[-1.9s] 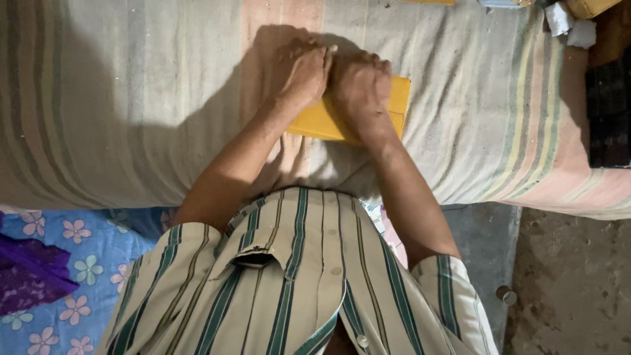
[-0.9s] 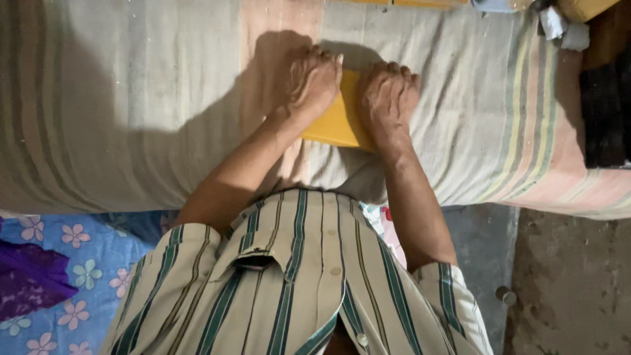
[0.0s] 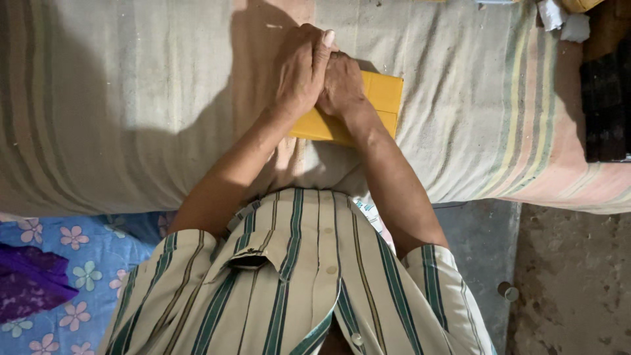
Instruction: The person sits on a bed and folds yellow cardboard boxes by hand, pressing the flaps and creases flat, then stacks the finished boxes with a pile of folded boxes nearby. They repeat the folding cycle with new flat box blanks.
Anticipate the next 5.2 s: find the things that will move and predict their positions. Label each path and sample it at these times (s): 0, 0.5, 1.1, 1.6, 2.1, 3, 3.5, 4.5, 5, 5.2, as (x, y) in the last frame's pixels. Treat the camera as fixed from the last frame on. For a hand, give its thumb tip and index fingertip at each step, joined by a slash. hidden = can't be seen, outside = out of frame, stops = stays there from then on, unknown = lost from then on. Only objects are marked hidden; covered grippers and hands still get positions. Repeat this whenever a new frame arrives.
yellow cardboard box: (345, 103) (356, 109) (349, 110) (350, 110) (347, 106) (348, 107) (351, 108) (373, 112) (309, 60) (269, 58)
left hand: (326, 39)/(327, 48) (361, 60)/(342, 58) (357, 65)/(344, 65) (353, 59)/(349, 62) (332, 152)/(337, 89) (323, 154)/(336, 90) (341, 157)/(332, 88) (322, 112)/(309, 70) (212, 33)/outside outside
right hand: (310, 77)/(314, 64) (367, 76)/(377, 76) (335, 88)/(345, 78) (341, 83)/(351, 74) (334, 138)/(373, 76) (333, 138)/(358, 87) (331, 139)/(354, 87) (401, 114)/(431, 89) (410, 121)/(399, 100) (375, 129)/(371, 116)

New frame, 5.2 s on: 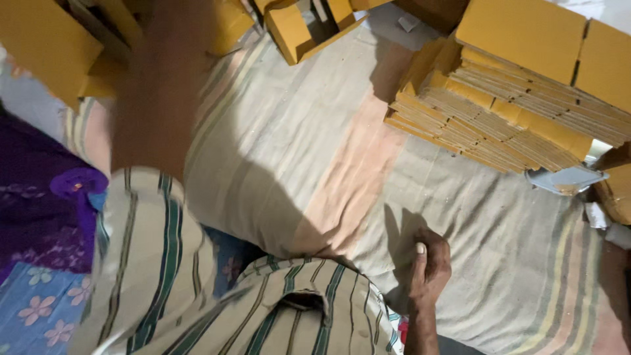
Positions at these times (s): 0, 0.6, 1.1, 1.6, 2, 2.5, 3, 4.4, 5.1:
yellow cardboard box: (360, 159) (267, 114) (186, 75) (259, 62) (280, 72) stops
yellow cardboard box: hidden hidden hidden hidden hidden hidden (426, 87) (433, 208) (431, 206)
left hand: outside (379, 178)/(379, 181) (369, 180)/(368, 185) (286, 99)/(302, 105) (309, 116)/(322, 140) unknown
right hand: (423, 244)/(421, 233) (402, 249)/(406, 236) (397, 244)/(402, 235) (398, 242)/(403, 234) (398, 243)/(402, 235) (396, 240)/(401, 232) (407, 243)/(418, 233) (484, 231)/(493, 208) (505, 240)/(500, 204)

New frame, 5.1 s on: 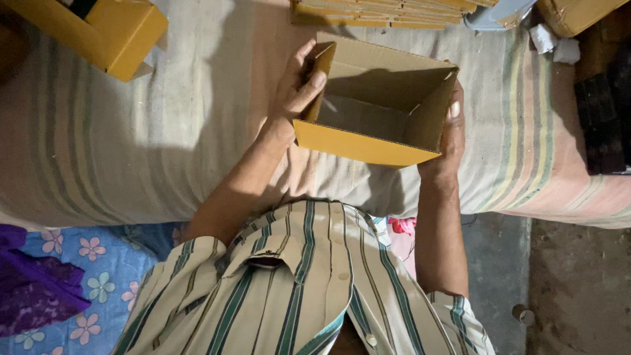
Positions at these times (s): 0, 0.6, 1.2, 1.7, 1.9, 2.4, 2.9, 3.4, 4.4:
yellow cardboard box: (377, 102) (375, 106) (367, 115) (364, 120) (365, 119) (368, 118) (365, 119) (370, 94) (376, 99)
left hand: (317, 75)/(318, 44) (313, 72)/(326, 49) (321, 98)/(332, 83) (275, 126)/(327, 69) (315, 114)/(326, 69) (330, 97)/(329, 57) (319, 94)/(319, 67) (324, 63)/(317, 34) (348, 76)/(351, 38)
right hand: (458, 108)/(446, 69) (416, 108)/(426, 75) (430, 115)/(415, 108) (445, 155)/(418, 99) (432, 127)/(418, 99) (393, 121)/(432, 77) (379, 124)/(410, 93) (394, 87)/(433, 54) (392, 79)/(412, 44)

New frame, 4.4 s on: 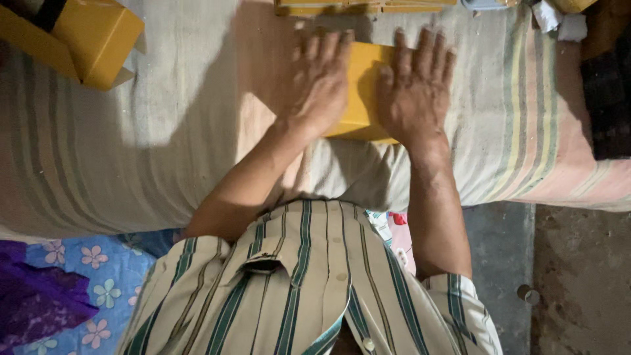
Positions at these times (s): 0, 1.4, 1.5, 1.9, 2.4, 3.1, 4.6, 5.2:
left hand: (339, 69)/(340, 28) (345, 49)/(351, 37) (335, 49)/(342, 40) (341, 48)/(345, 42) (344, 57)/(352, 45) (334, 136)/(332, 55) (304, 107)/(311, 67) (338, 124)/(313, 67)
right hand: (385, 69)/(405, 30) (371, 49)/(377, 46) (378, 45)/(385, 45) (373, 48)/(381, 47) (371, 51)/(373, 47) (353, 135)/(387, 62) (368, 139)/(404, 77) (364, 126)/(399, 77)

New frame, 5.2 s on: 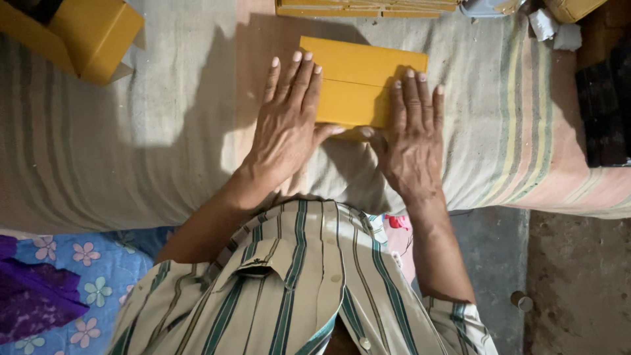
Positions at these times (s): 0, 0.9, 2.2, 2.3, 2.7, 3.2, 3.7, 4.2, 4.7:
left hand: (336, 126)/(313, 68) (347, 52)/(336, 50) (344, 44)/(337, 43) (342, 52)/(344, 42) (342, 50)/(349, 38) (342, 51)/(353, 39) (339, 57)/(348, 45) (338, 55)/(344, 47) (340, 48)/(337, 41)
right hand: (362, 129)/(398, 81) (385, 52)/(402, 49) (383, 41)/(390, 42) (369, 55)/(373, 54) (373, 53)/(378, 53) (363, 60)/(368, 56) (361, 59)/(368, 56) (371, 52)/(376, 52) (377, 50)/(384, 52)

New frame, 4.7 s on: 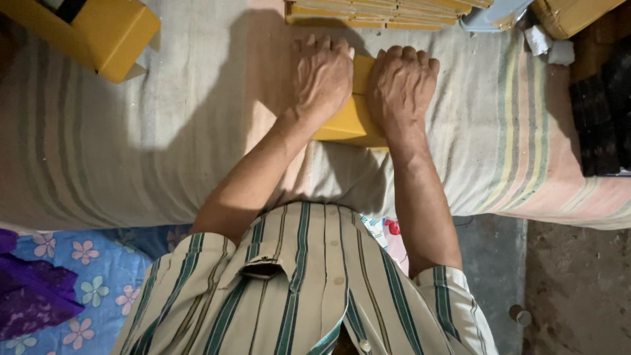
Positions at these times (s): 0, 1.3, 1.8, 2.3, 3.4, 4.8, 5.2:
left hand: (344, 57)/(341, 50) (321, 137)/(326, 72) (324, 127)/(322, 76) (315, 112)/(336, 76) (318, 122)/(331, 86) (346, 44)/(335, 41) (348, 54)/(341, 42)
right hand: (381, 60)/(387, 62) (360, 151)/(391, 78) (368, 141)/(397, 81) (357, 140)/(381, 82) (372, 124)/(375, 94) (373, 53)/(380, 57) (375, 61)/(383, 53)

